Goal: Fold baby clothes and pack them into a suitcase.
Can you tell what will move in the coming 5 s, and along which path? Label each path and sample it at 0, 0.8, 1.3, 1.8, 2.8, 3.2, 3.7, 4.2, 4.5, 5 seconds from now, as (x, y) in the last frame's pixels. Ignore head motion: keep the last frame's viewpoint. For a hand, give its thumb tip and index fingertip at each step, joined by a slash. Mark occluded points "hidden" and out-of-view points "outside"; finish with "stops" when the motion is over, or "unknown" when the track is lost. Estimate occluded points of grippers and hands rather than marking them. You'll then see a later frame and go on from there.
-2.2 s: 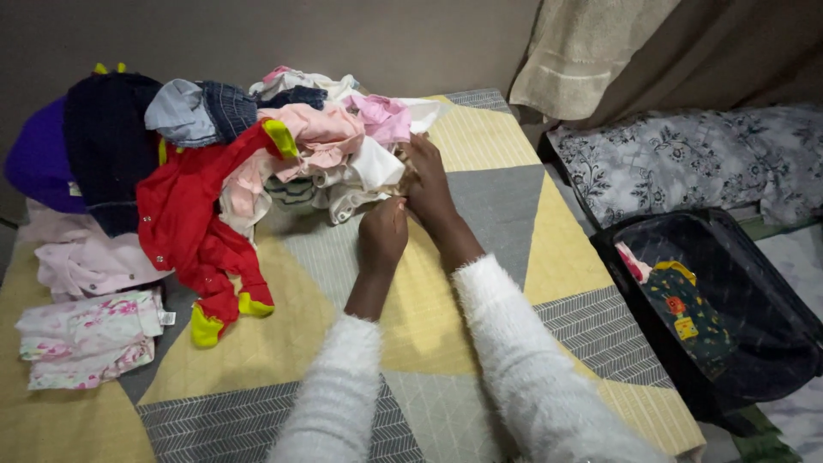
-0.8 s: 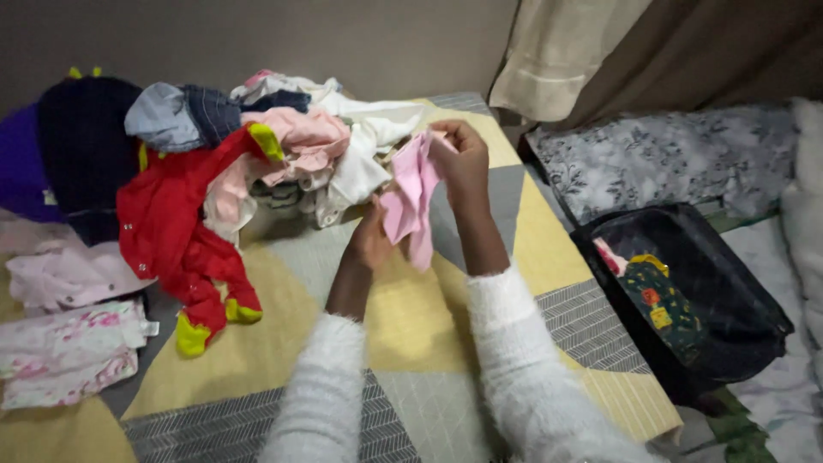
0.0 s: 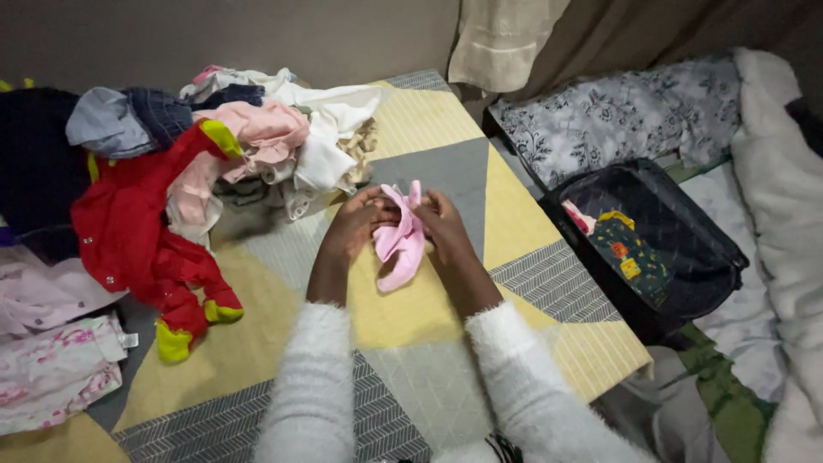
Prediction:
pink baby pants: (401, 235) (405, 225) (414, 227) (420, 232) (404, 249) (390, 240) (394, 245) (414, 275) stops
left hand: (380, 202)/(390, 191) (350, 208)/(355, 211) (398, 264)/(384, 250) (393, 251)/(376, 251) (379, 224)/(357, 233) (346, 209)/(330, 211) (365, 292)/(339, 272) (386, 275)/(371, 260) (414, 243)/(399, 210) (378, 244)/(372, 236)
right hand: (415, 204)/(426, 190) (433, 208)/(428, 205) (431, 212)/(431, 199) (436, 211)/(433, 196) (428, 222)/(420, 218) (440, 237)/(429, 227) (446, 253)/(430, 242) (449, 214)/(441, 210) (431, 220)/(426, 217) (428, 230)/(425, 216)

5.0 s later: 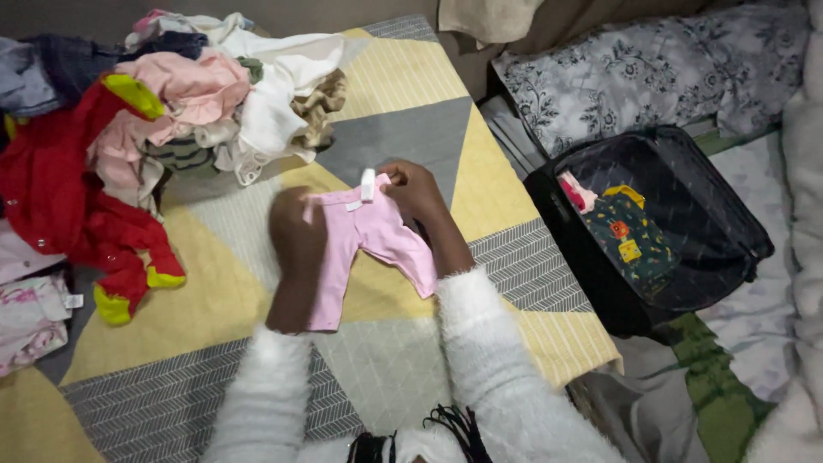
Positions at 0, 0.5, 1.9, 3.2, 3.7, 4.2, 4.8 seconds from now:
pink baby pants: (361, 231) (352, 229) (344, 226) (347, 227) (345, 231) (345, 227) (355, 222)
left hand: (313, 199)/(307, 191) (307, 199)/(299, 208) (310, 202)/(282, 177) (291, 292)/(267, 269) (434, 305)/(426, 284) (431, 289)/(433, 276) (309, 220)/(293, 210)
right hand: (381, 189)/(380, 174) (374, 184)/(376, 160) (364, 191)/(367, 150) (386, 173)/(380, 175) (395, 169)/(382, 179) (378, 198)/(381, 183) (389, 173)/(389, 157)

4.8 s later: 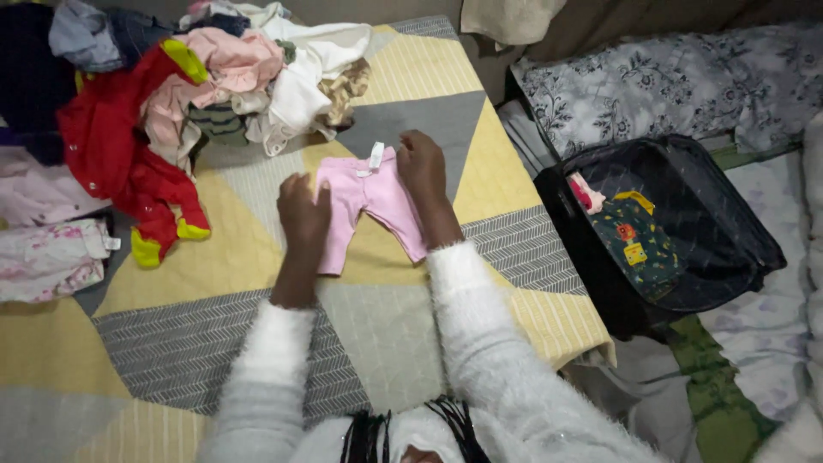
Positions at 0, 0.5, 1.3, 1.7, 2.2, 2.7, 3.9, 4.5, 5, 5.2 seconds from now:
pink baby pants: (366, 197) (351, 200) (360, 203) (373, 200) (393, 208) (399, 205) (393, 198) (382, 180) (359, 192) (362, 194)
left hand: (323, 188)/(310, 178) (313, 184)/(313, 175) (330, 189)/(329, 178) (349, 185)/(348, 164) (380, 197)/(374, 164) (358, 191)/(365, 187) (367, 193)/(375, 196) (360, 194)/(375, 185) (321, 201)/(324, 191) (331, 218)/(330, 208)
right hand: (399, 149)/(400, 134) (354, 166)/(353, 149) (391, 155)/(386, 155) (398, 154)/(393, 150) (389, 141)/(383, 142) (392, 149)/(400, 131) (379, 160)/(384, 142) (387, 134)/(383, 127) (382, 154)/(388, 135) (379, 154)/(384, 138)

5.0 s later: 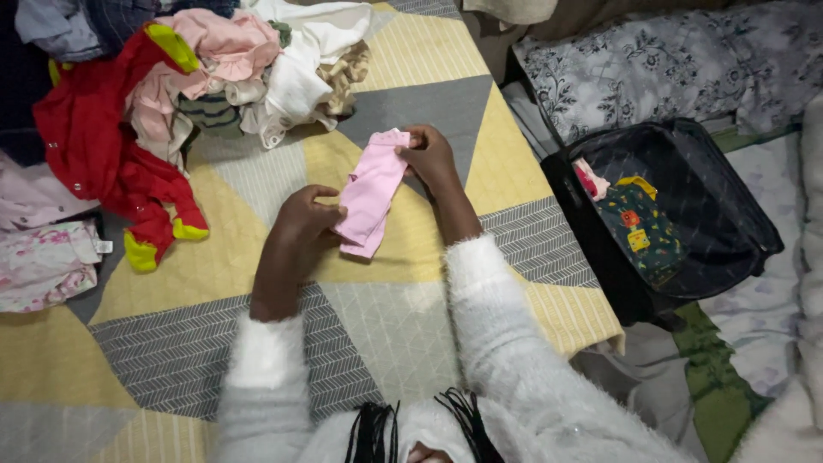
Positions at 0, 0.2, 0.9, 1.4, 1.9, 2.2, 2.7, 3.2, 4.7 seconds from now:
pink baby pants: (373, 192) (375, 194) (385, 192) (385, 196) (386, 215) (391, 221) (392, 220) (385, 216) (385, 216)
left hand: (343, 207)/(343, 195) (352, 223)/(349, 212) (368, 236)/(363, 226) (360, 231)/(344, 226) (360, 259)/(358, 253) (353, 233)/(351, 240) (366, 206)/(363, 198) (353, 194)/(350, 190) (367, 198)/(354, 192)
right hand: (398, 152)/(403, 132) (395, 152)/(399, 135) (404, 149)/(407, 130) (405, 155)/(409, 128) (404, 176)/(393, 149) (395, 166)/(395, 151) (396, 171)/(394, 155) (397, 170)/(395, 154) (388, 161)/(390, 139)

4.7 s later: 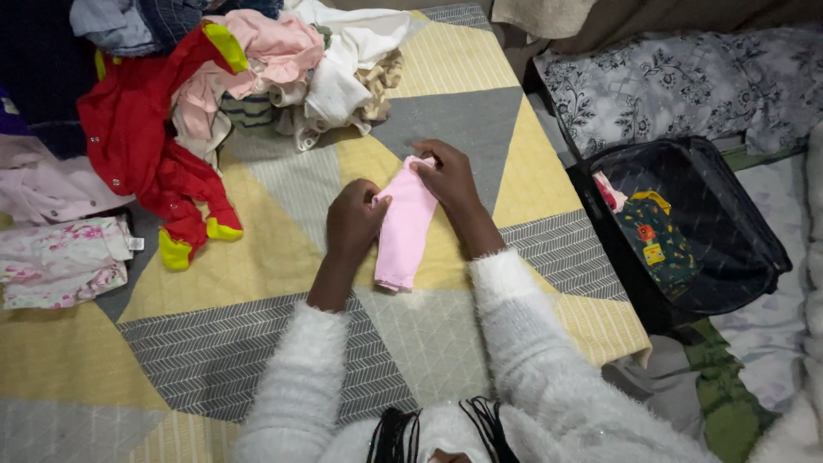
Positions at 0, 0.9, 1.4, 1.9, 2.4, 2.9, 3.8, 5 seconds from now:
left hand: (389, 202)/(376, 196) (382, 205)/(372, 185) (377, 197)/(371, 195) (357, 252)/(358, 253) (373, 280)/(372, 262) (375, 270)/(373, 261) (377, 281)/(377, 276) (379, 276)/(372, 265)
right hand: (410, 166)/(413, 145) (412, 183)/(402, 179) (406, 186)/(397, 165) (401, 181)/(396, 156) (431, 159)/(429, 155) (392, 294)/(398, 287) (386, 288)/(397, 281) (404, 285)/(415, 261)

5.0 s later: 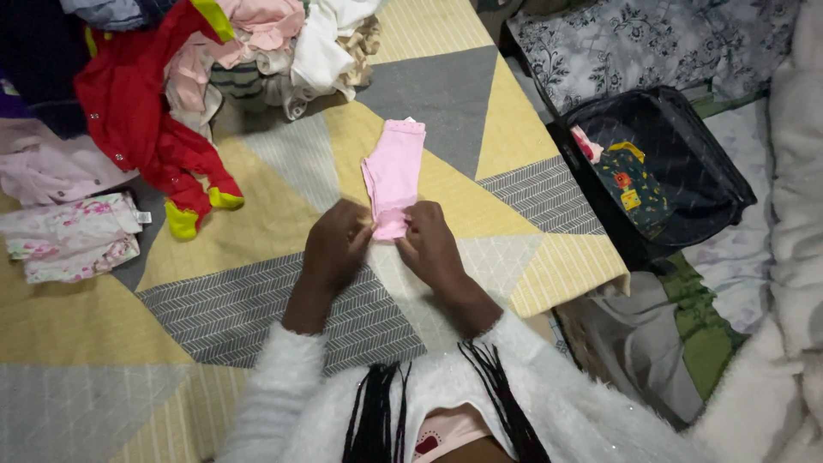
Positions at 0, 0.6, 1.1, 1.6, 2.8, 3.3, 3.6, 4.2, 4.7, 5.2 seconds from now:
pink baby pants: (395, 174) (393, 176) (392, 178) (393, 176) (392, 180) (393, 179) (393, 182) (465, 94) (401, 189) (388, 196)
left hand: (374, 228)/(366, 219) (372, 231)/(378, 224) (376, 239)/(375, 234) (382, 239)/(385, 229) (385, 247)/(393, 239) (378, 238)/(387, 235) (371, 235)/(381, 230) (367, 223)/(378, 217) (322, 194)/(337, 191) (351, 234)/(350, 214)
right hand: (397, 238)/(406, 214) (401, 238)/(402, 224) (405, 245)/(409, 242) (401, 240)/(410, 235) (438, 128)/(436, 128) (401, 135)/(408, 132) (409, 146)/(407, 134) (463, 75)/(473, 38) (362, 212)/(355, 192) (447, 186)/(447, 171)

